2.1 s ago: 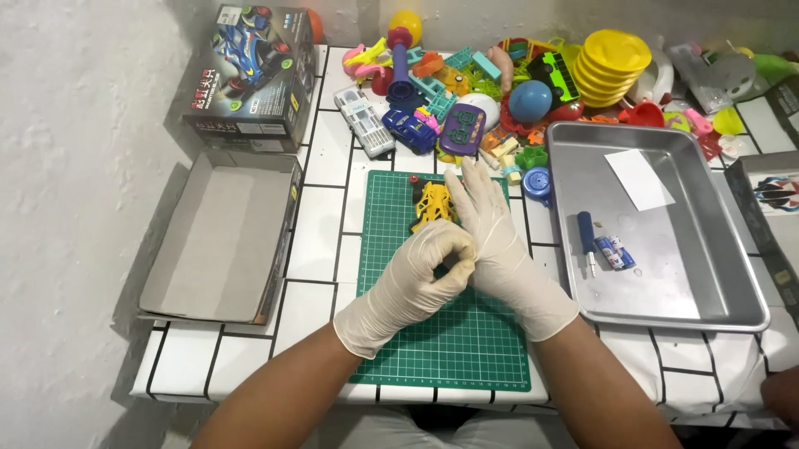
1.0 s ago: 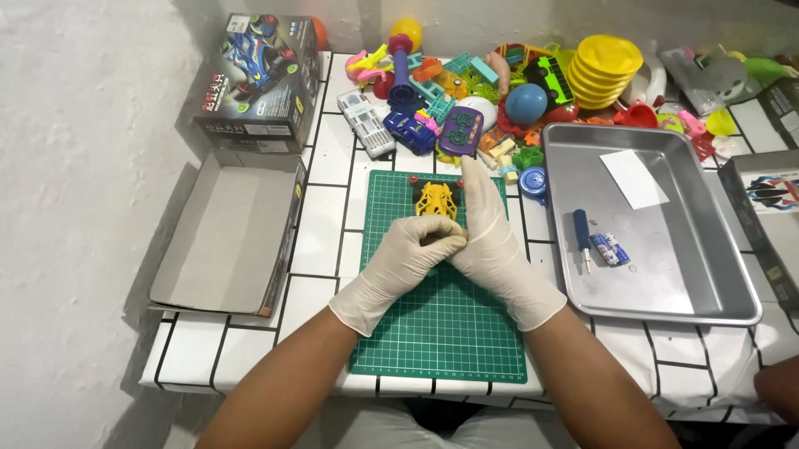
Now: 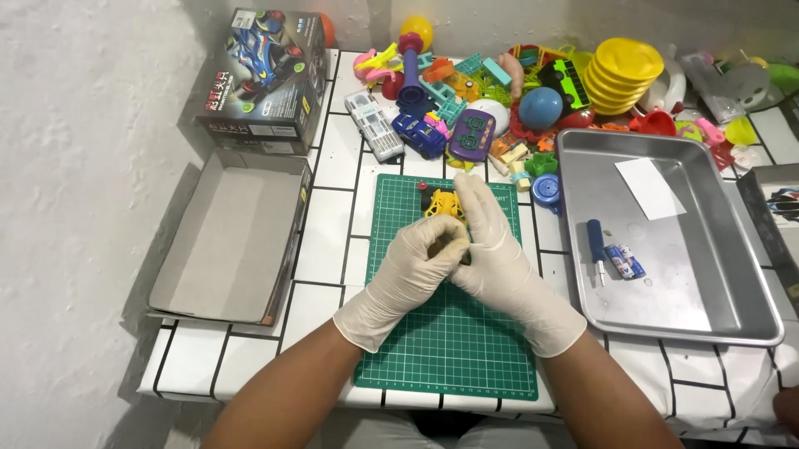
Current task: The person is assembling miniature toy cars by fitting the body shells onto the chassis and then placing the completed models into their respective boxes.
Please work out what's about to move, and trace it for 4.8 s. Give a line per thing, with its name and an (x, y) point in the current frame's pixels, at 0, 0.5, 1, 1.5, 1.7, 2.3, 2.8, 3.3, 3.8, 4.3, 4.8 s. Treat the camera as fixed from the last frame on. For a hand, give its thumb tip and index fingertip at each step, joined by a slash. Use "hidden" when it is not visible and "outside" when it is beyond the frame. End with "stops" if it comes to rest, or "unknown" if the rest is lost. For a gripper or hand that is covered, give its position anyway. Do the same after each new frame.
yellow toy race car: (444, 210) (444, 210) (444, 210) (444, 210) (444, 228) (442, 230) (433, 241) (279, 217) (229, 219) (228, 228) (242, 228)
left hand: (466, 243)/(470, 242) (472, 246)/(469, 244) (467, 239)/(464, 238) (441, 220)/(427, 198) (446, 286)/(421, 218) (434, 282)/(421, 231) (426, 287)/(414, 241) (283, 269)/(268, 211) (228, 267)/(221, 216) (222, 278)/(205, 198) (214, 276)/(200, 231)
right hand: (435, 262)/(455, 176) (438, 262)/(450, 179) (431, 256)/(450, 180) (469, 236)/(469, 215) (456, 275)/(476, 231) (453, 284)/(470, 236) (446, 289)/(467, 242) (295, 275)/(320, 219) (218, 275)/(253, 222) (220, 292)/(255, 225) (283, 281)/(289, 255)

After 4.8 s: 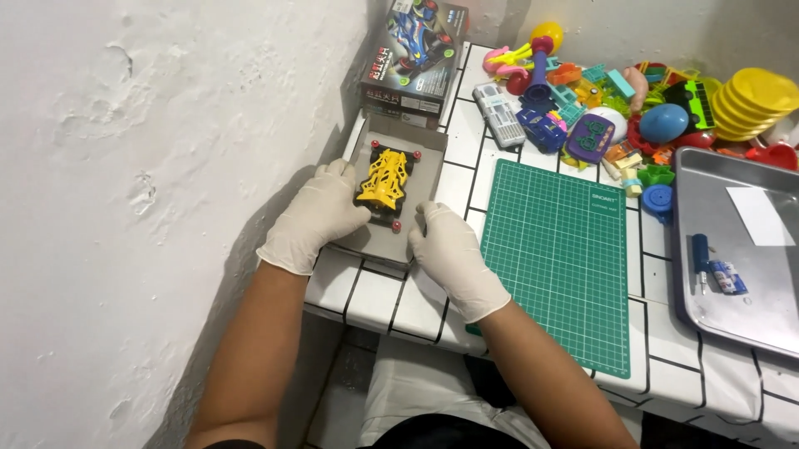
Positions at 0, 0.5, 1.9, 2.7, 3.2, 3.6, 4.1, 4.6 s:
yellow toy race car: (386, 181) (517, 223) (558, 246) stops
open gray cardboard box tray: (388, 192) (521, 233) (568, 258) stops
red and black sticker sheet with white back: (759, 216) (759, 216) (750, 212) (736, 219) (609, 246) (589, 243) stops
left hand: (360, 216)/(350, 177) (487, 257)/(485, 214) (538, 248)/(525, 209) (537, 243)/(527, 218) (539, 248)/(530, 223) (540, 253)/(531, 225) (566, 321)/(543, 242) (548, 328)/(533, 253)
right hand: (416, 231)/(420, 211) (564, 279)/(558, 255) (727, 209)/(765, 216) (772, 201)/(748, 201) (640, 218)/(633, 203) (655, 255)/(654, 227) (604, 349)/(640, 287) (595, 356)/(626, 292)

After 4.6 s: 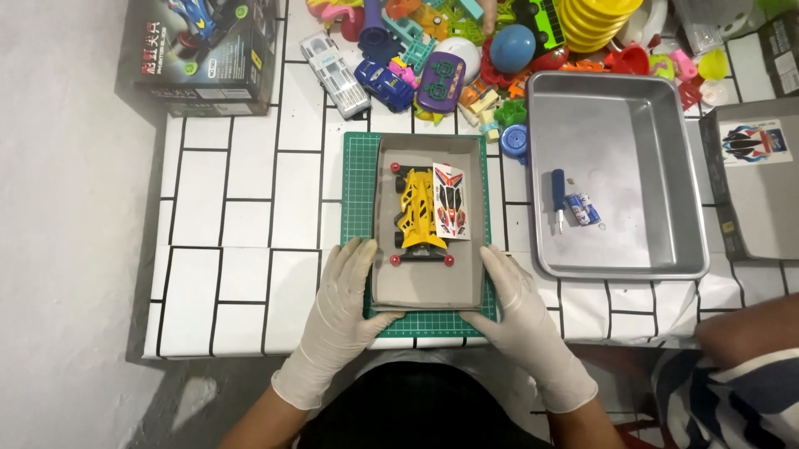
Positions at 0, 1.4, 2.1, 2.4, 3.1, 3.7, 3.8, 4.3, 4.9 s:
yellow toy race car: (419, 212) (419, 212) (417, 201) (468, 178) (762, 286) outside outside outside outside
open gray cardboard box tray: (427, 224) (427, 224) (431, 213) (484, 194) (774, 315) outside outside outside outside
red and black sticker sheet with white back: (451, 201) (451, 201) (453, 189) (516, 161) outside outside outside outside hidden
left hand: (409, 312)/(372, 245) (416, 283)/(386, 224) (387, 242)/(376, 227) (434, 202)/(417, 196) (688, 275)/(678, 245) outside outside outside outside
right hand: (466, 315)/(484, 250) (477, 300)/(484, 240) (490, 245)/(486, 208) (556, 245)/(549, 201) outside outside outside outside outside

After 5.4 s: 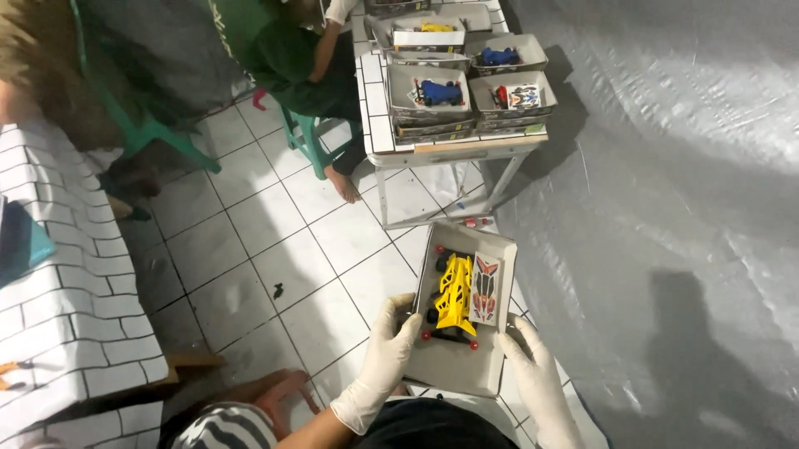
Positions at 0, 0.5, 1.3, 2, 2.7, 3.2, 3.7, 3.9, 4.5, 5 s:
yellow toy race car: (454, 296) (506, 160) (526, 61) (529, 72) (526, 71) (526, 71) (526, 71) (526, 71) (526, 71) hidden
open gray cardboard box tray: (461, 309) (517, 167) (532, 58) (521, 73) (518, 73) (518, 73) (518, 73) (518, 73) (518, 73) hidden
red and black sticker sheet with white back: (486, 289) (534, 150) (547, 56) (537, 79) (535, 78) (535, 78) (535, 78) (535, 78) (535, 78) hidden
left hand: (418, 315)/(417, 299) (477, 183)/(470, 174) (493, 85)/(474, 101) (483, 105)/(477, 96) (480, 104)/(474, 94) (493, 83)/(492, 81) (485, 100)/(484, 99) (479, 119)/(479, 124) (480, 250)/(480, 255) (477, 333)/(434, 339)
right hand: (502, 332)/(515, 317) (551, 183)/(545, 176) (549, 71)/(552, 82) (512, 91)/(520, 103) (512, 97)/(507, 114) (502, 73)/(478, 93) (467, 96)/(459, 114) (460, 120)/(450, 143) (456, 253)/(453, 270) (437, 300)/(427, 316)

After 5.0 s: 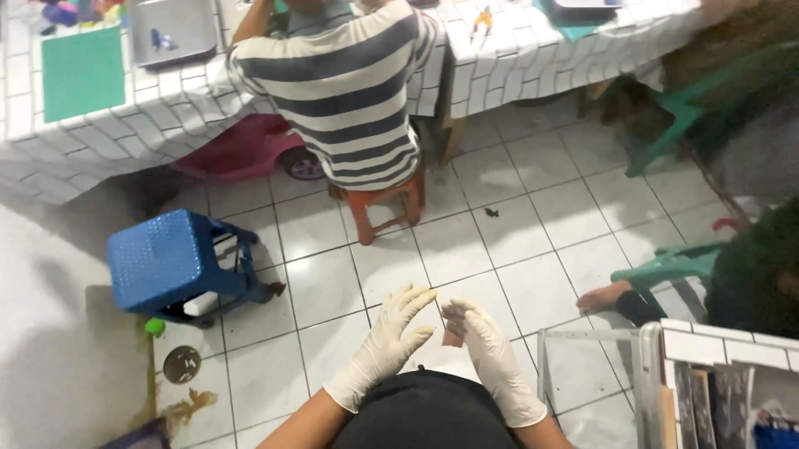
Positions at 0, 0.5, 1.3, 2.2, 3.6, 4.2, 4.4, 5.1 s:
left hand: (432, 332)/(434, 293) (454, 254)/(445, 217) (435, 222)/(450, 204) (394, 259)/(413, 241) (394, 244)/(398, 257) (390, 281)/(368, 286) (384, 290)/(363, 299) (339, 333)/(336, 345)
right hand: (469, 314)/(454, 301) (473, 249)/(493, 266) (477, 226)/(467, 233) (439, 258)/(432, 262) (436, 279)/(449, 284) (457, 283)/(458, 278) (462, 293)/(463, 286) (501, 281)/(502, 278)

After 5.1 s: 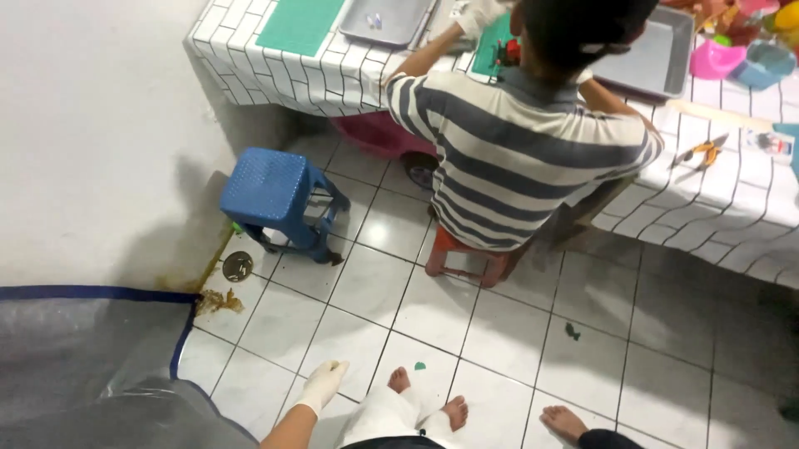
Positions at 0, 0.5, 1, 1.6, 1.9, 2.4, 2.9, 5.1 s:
model kit box with blue race car picture: hidden outside outside outside outside outside outside (249, 10)
left hand: (347, 361)/(340, 365) (295, 344)/(292, 360) (155, 239)/(158, 254) (221, 160)/(232, 178) (271, 90)/(278, 99) outside outside unknown
right hand: (534, 421)/(538, 417) (455, 332)/(468, 330) (409, 280)/(415, 281) (348, 114)/(353, 121) (343, 47)/(352, 50) outside outside unknown

